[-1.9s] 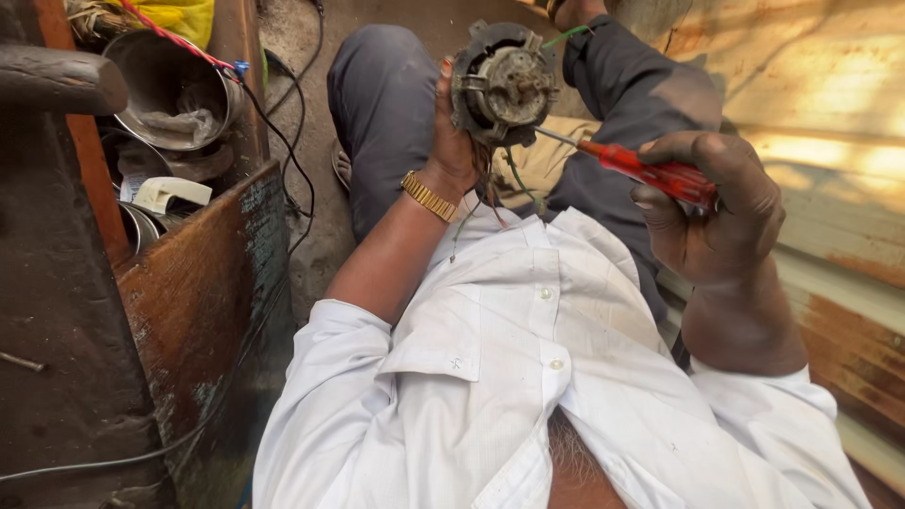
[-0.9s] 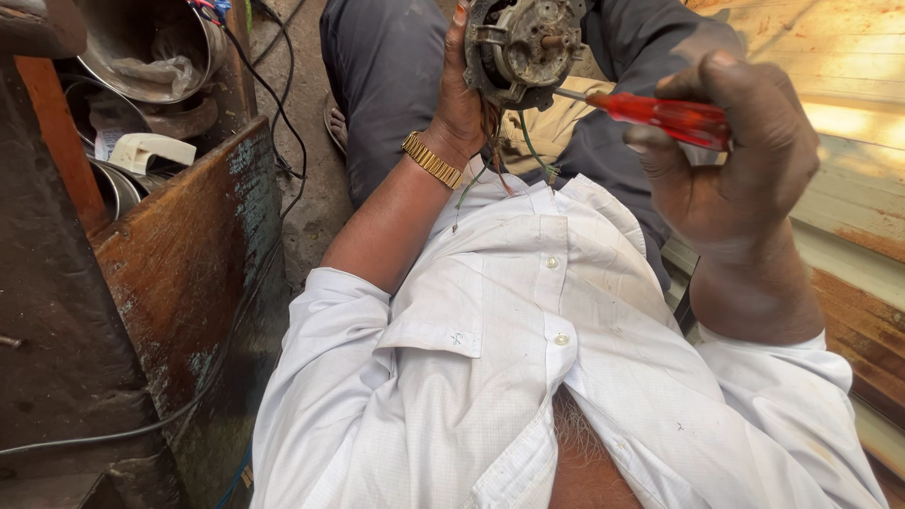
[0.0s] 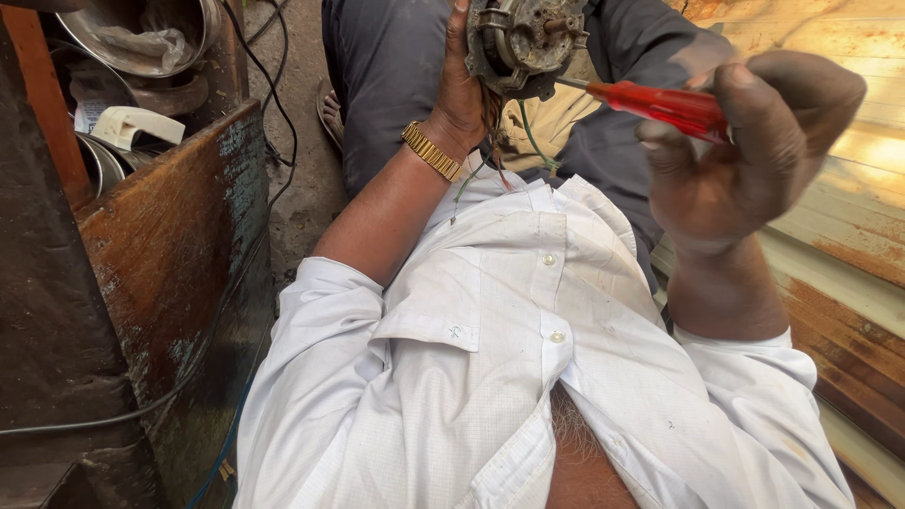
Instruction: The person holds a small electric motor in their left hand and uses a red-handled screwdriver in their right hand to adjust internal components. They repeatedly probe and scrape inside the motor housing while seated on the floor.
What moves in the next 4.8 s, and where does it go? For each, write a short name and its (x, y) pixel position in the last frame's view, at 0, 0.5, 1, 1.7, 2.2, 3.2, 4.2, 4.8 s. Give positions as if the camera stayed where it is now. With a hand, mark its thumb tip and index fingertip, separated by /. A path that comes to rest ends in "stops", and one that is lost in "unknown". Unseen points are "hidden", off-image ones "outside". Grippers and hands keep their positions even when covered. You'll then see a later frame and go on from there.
red-handled screwdriver: (651, 102) (650, 85) (647, 99) (658, 87) (672, 88) (674, 85) (665, 80) (658, 88)
left hand: (457, 8)/(534, 9) (460, 8)/(533, 6) (461, 9)/outside (451, 9)/outside (457, 8)/(528, 3) (460, 10)/(537, 8) (466, 7)/(528, 0) (465, 10)/(526, 1)
right hand: (652, 132)/(741, 80) (671, 110)/(752, 44) (671, 140)/(742, 69) (666, 120)/(737, 60) (697, 118)/(768, 45) (685, 117)/(771, 52) (684, 101)/(725, 44) (678, 131)/(691, 86)

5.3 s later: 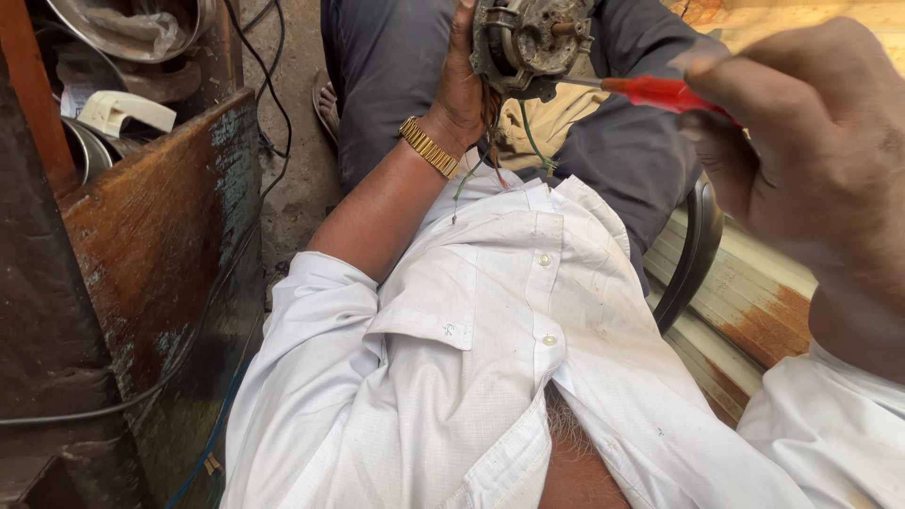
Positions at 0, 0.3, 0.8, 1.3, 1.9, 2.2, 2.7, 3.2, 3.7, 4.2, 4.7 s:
small electric motor: (532, 37) (532, 36) (533, 34) (533, 35) (532, 37) (531, 34) (533, 32) (526, 26) (527, 25) (522, 36) (531, 65)
red-handled screwdriver: (658, 92) (675, 89) (685, 83) (684, 94) (691, 79) (669, 95) (689, 90) hidden hidden hidden hidden
long thin bolt: hidden hidden hidden hidden hidden hidden hidden hidden hidden (592, 115) (623, 97)
left hand: (466, 7)/(531, 4) (466, 5)/(535, 9) (468, 3)/(531, 6) (469, 3)/(531, 7) (468, 4)/(535, 9) (466, 4)/(531, 4) (466, 7)/(532, 5) outside outside (448, 4)/outside (461, 13)/(543, 7)
right hand: (676, 137)/(703, 73) (666, 143)/(695, 73) (695, 119)/(708, 74) (714, 123)/(737, 68) (688, 119)/(739, 52) (688, 122)/(760, 52) (691, 128)/(761, 75) (547, 93)/(576, 69) (548, 75)/(559, 65) (602, 132)/(626, 122) (640, 112)/(668, 95)

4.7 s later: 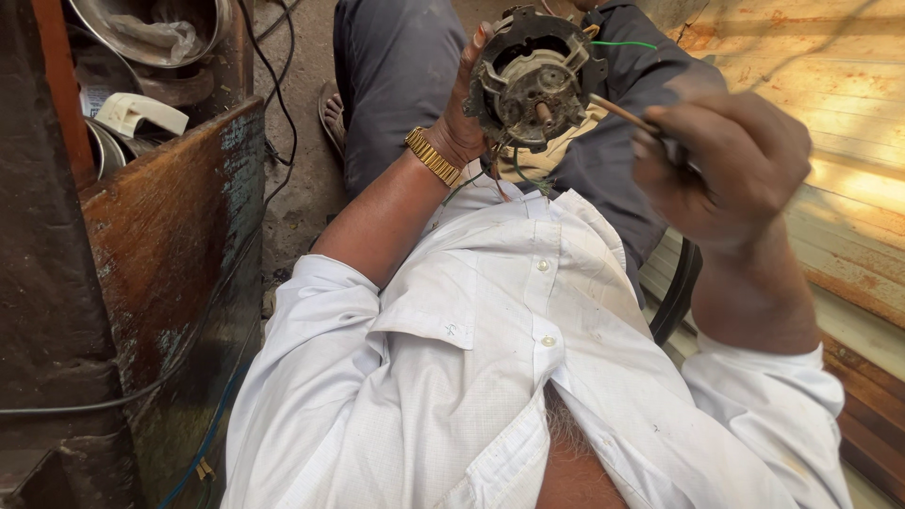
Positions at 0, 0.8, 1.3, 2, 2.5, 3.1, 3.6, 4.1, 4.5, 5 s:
long thin bolt: (622, 113) (566, 49) (561, 54) (567, 61) (570, 61) (572, 57) (572, 58) (572, 55) stops
left hand: (469, 32)/(546, 29) (494, 35)/(564, 47) (498, 38)/(565, 48) (504, 43)/(569, 54) (509, 40)/(568, 52) (506, 41)/(561, 48) (509, 43)/(561, 55) (507, 42)/(563, 56) (502, 42)/(554, 45) (502, 40)/(566, 54)
right hand: (638, 128)/(665, 113) (591, 54)/(597, 41) (582, 74)/(584, 52) (592, 91)/(585, 70) (601, 91)/(592, 67) (603, 94)/(599, 70) (608, 89)/(600, 69) (610, 89)/(603, 71) (604, 92)/(598, 69) (617, 73)/(612, 54)

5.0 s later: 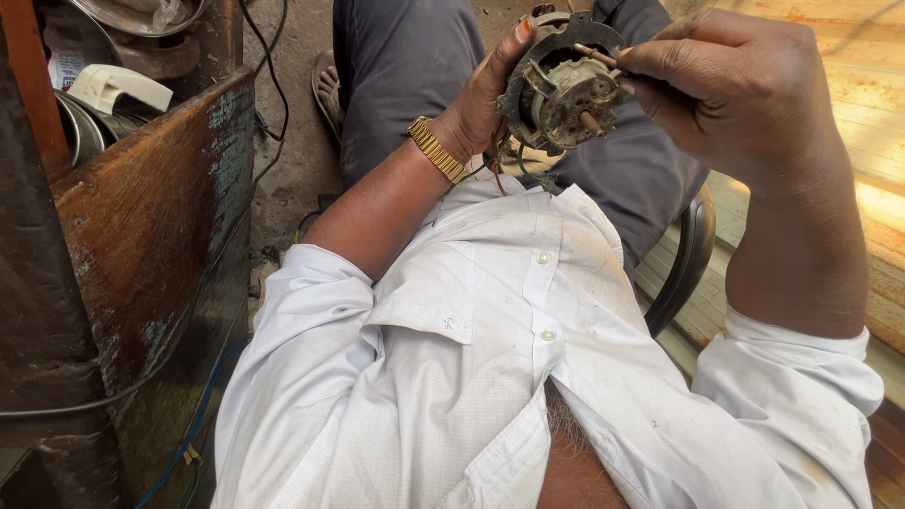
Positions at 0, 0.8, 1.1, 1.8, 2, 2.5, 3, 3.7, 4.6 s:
small electric motor: (561, 83) (568, 86) (570, 82) (572, 85) (573, 84) (575, 88) (569, 74) (556, 73) (555, 65)
red-handled screwdriver: hidden hidden hidden (666, 88) (667, 88) (721, 99) (794, 114) hidden (611, 120)
left hand: (517, 32)/(582, 49) (528, 39)/(565, 38) (532, 49)/(556, 14) (555, 75)/(555, 5) (552, 76)/(549, 6) (553, 75)/(557, 12) (522, 38)/(553, 18) (504, 28)/(562, 28) (495, 19)/(568, 14)
right hand: (639, 82)/(638, 63) (626, 98)/(609, 67) (623, 84)/(628, 66) (615, 94)/(638, 85) (615, 89)/(636, 86) (604, 85)/(628, 85) (759, 92)/(789, 56) unknown

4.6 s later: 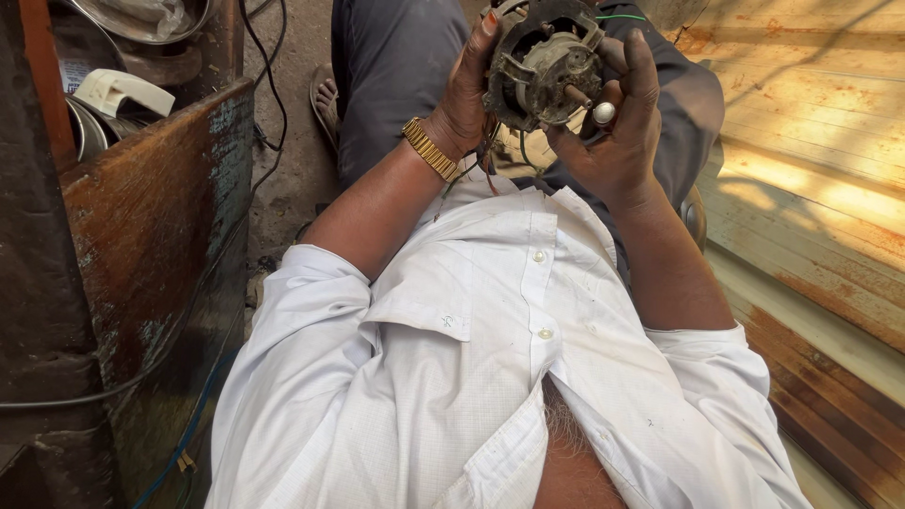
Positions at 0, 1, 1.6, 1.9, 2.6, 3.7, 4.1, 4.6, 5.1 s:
small electric motor: (544, 66) (523, 59) (601, 96) (594, 122) (570, 121) (576, 86) (582, 86) (605, 89) (617, 96)
red-handled screwdriver: (600, 117) (782, 129) (894, 254) outside (882, 384) (801, 223) (812, 200) (841, 202) (855, 196)
left hand: (487, 23)/(556, 19) (476, 1)/(549, 9) (563, 35)/(630, 37) (560, 70)/(625, 62) (535, 69)/(597, 72) (539, 21)/(597, 44) (556, 21)/(603, 55) (591, 21)/(621, 63) (609, 27)/(635, 72)
right hand: (547, 117)/(642, 35) (766, 110)/(807, 83) outside outside (836, 384)/outside (788, 240)/(896, 276) (792, 223)/outside (817, 225)/outside (833, 225)/outside

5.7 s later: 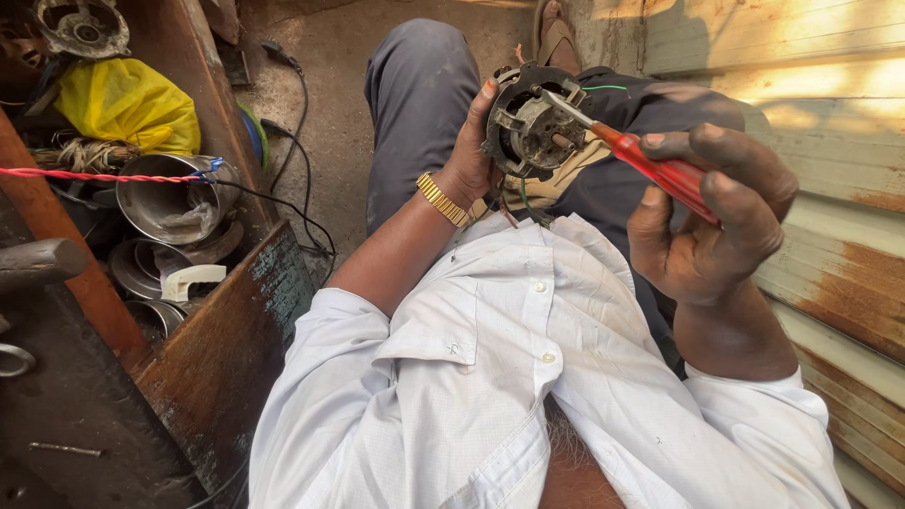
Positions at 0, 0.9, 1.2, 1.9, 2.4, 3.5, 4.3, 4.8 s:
red-handled screwdriver: (639, 156) (628, 151) (620, 149) (628, 150) (638, 144) (621, 134) (631, 141) (643, 136)
right hand: (663, 179)/(714, 169) (642, 171)/(705, 139) (634, 178)/(681, 154) (602, 179)/(690, 158) (627, 198)/(713, 150) (650, 190)/(704, 136) (641, 174)/(687, 131) (649, 173)/(734, 99)

